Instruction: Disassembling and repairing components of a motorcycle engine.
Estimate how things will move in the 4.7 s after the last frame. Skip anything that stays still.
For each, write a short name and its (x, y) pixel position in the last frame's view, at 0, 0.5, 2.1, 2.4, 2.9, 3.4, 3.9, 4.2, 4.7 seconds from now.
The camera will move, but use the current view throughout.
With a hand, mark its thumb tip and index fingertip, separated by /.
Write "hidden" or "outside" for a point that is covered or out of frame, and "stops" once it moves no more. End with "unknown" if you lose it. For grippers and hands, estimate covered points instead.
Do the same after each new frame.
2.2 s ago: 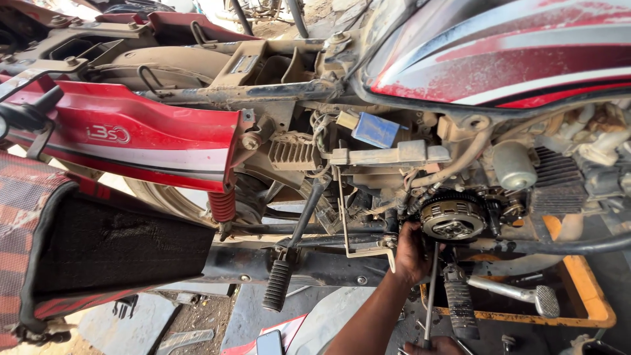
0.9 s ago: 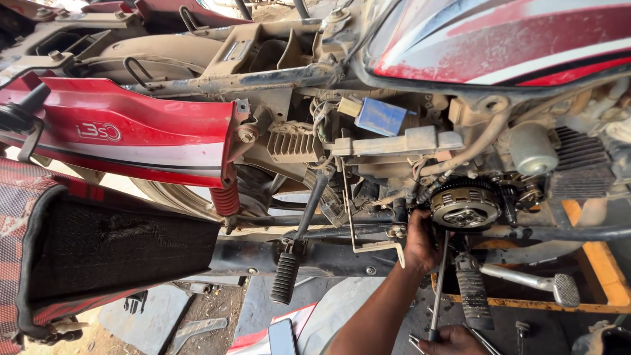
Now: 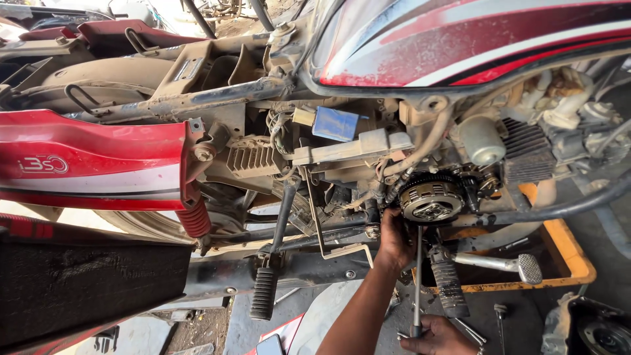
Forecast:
steel T-handle socket wrench: (418, 284) (423, 283) (417, 290) (437, 320) outside stops
left hand: (397, 208)/(412, 201) (399, 206)/(417, 201) (386, 200)/(413, 199) (383, 203)/(384, 220) (394, 225)/(391, 233) (453, 292)/(449, 292) (420, 289)/(416, 279) (424, 268)/(423, 266) (437, 247)/(419, 233)
right hand: (406, 343)/(409, 334) (406, 330)/(412, 335) (412, 342)/(413, 344) unknown

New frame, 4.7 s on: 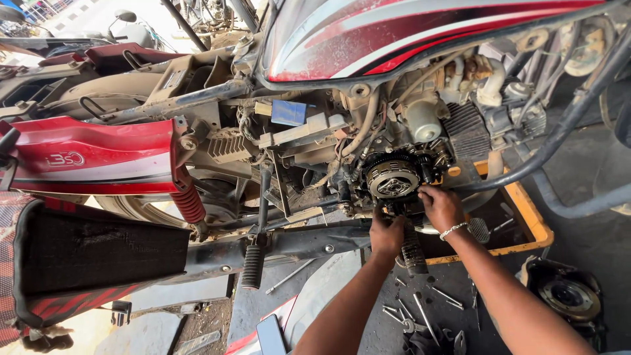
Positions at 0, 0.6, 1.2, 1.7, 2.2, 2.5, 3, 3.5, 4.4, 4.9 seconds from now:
small oily metal filter screen: hidden hidden (462, 191) (518, 217) (507, 226) (488, 226) (477, 230) (471, 222) (480, 237) (480, 236)
left hand: (399, 215)/(387, 206) (395, 207)/(371, 200) (406, 206)/(393, 209) (464, 257)/(447, 241) (481, 299)/(475, 292) (480, 314)/(485, 309) (525, 301)/(516, 286) (433, 289)/(430, 270) (418, 258)/(416, 233) (430, 263)/(429, 244)
right hand: (419, 193)/(420, 189) (434, 190)/(432, 187) (491, 197)/(490, 191) (551, 227)/(548, 221) (525, 225)/(524, 220) (499, 219)/(499, 220) (493, 221)/(496, 221) (486, 213)/(488, 213) (494, 233)/(494, 234) (489, 228)/(492, 231)

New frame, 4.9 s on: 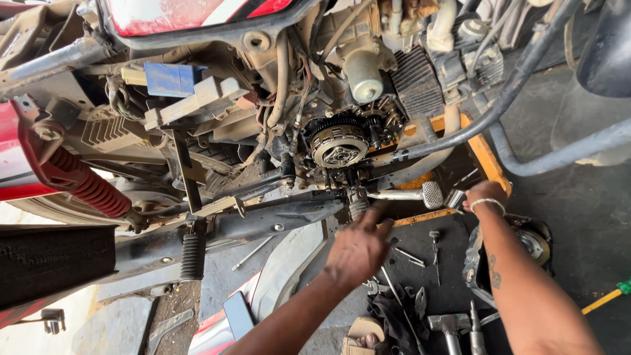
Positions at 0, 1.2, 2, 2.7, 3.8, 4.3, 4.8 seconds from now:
black rag: (396, 318) (405, 336) (426, 278) (430, 262) (420, 246) (456, 269) (454, 285)
left hand: (392, 246)/(392, 225) (382, 320)/(388, 306) (423, 309)/(410, 288) (426, 285)/(403, 224) (431, 264)/(403, 235) (428, 299)/(424, 241) (259, 321)/(260, 311)
right hand: (467, 191)/(469, 194) (432, 240)/(440, 247) (431, 251)/(398, 256) (473, 221)/(424, 216) (550, 267)/(545, 270) (460, 243)/(455, 232) (435, 298)/(453, 277)

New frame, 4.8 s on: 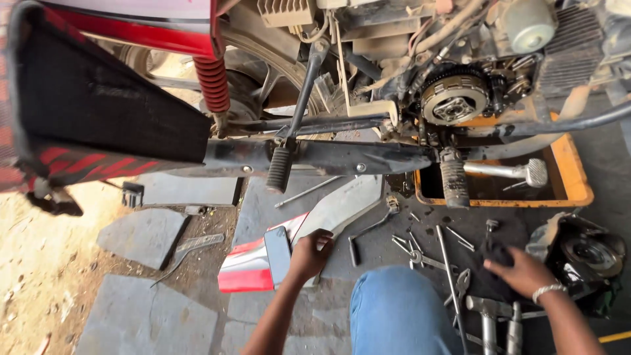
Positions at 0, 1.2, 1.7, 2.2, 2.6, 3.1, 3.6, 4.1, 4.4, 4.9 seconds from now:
long steel T-handle socket wrench: (308, 191) hidden hidden hidden (445, 268) (499, 226) (496, 207) (498, 214) (499, 210) (503, 226)
black rag: (505, 256) (454, 303) stops
left hand: (328, 240)/(329, 233) (299, 207)/(299, 198) unknown
right hand: (486, 263)/(501, 253) (446, 301)/(450, 287) (445, 302)/(452, 284) (449, 298)/(467, 274) (497, 317)/(511, 302) (496, 269)/(503, 282) (488, 256)/(493, 271) (484, 258)/(488, 272) (485, 256)/(483, 271) (490, 274)/(497, 276)

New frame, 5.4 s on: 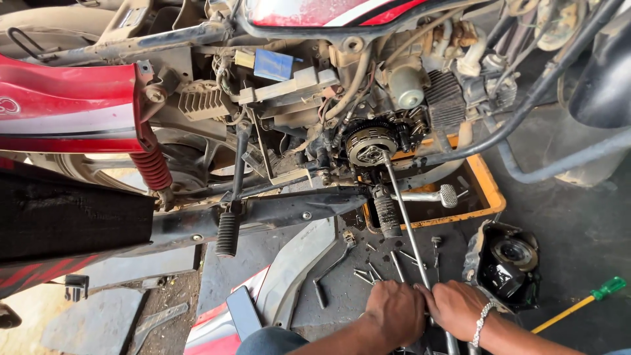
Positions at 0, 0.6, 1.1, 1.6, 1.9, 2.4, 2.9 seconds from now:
left hand: (419, 316)/(407, 303) (420, 316)/(410, 305) (420, 310)/(411, 310) (421, 314)/(411, 306) (427, 305)/(418, 301) (454, 313)/(437, 245) (417, 224)/(415, 226)
right hand: (420, 287)/(446, 309) (419, 283)/(445, 306) (439, 298)/(444, 298) (454, 312)/(435, 290) (448, 302)/(464, 307) (430, 271)/(453, 282) (429, 275)/(425, 283)

